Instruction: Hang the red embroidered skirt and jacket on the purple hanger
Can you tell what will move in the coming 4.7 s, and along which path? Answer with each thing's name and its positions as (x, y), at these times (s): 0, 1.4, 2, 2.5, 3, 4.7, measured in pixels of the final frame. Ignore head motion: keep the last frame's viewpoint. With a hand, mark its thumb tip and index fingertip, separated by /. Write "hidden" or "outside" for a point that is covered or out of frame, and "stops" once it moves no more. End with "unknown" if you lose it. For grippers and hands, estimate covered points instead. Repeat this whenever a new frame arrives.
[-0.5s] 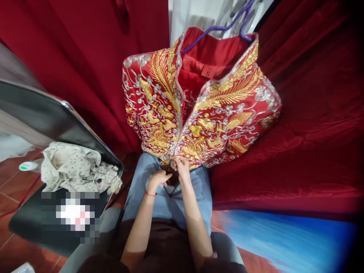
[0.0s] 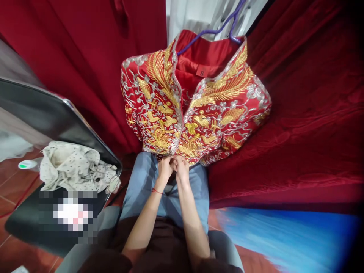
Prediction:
red and gold embroidered jacket: (192, 114) (192, 116) (191, 116) (192, 114) (190, 114) (188, 120)
left hand: (172, 160)/(174, 159) (182, 135)/(182, 133) (181, 136)/(180, 140) (187, 87)/(192, 73) (193, 79)/(186, 57) (126, 148)/(118, 152)
right hand: (174, 155)/(175, 160) (192, 111)/(186, 113) (192, 100)/(185, 111) (187, 100)/(190, 114) (196, 94)/(196, 108) (234, 148)/(246, 145)

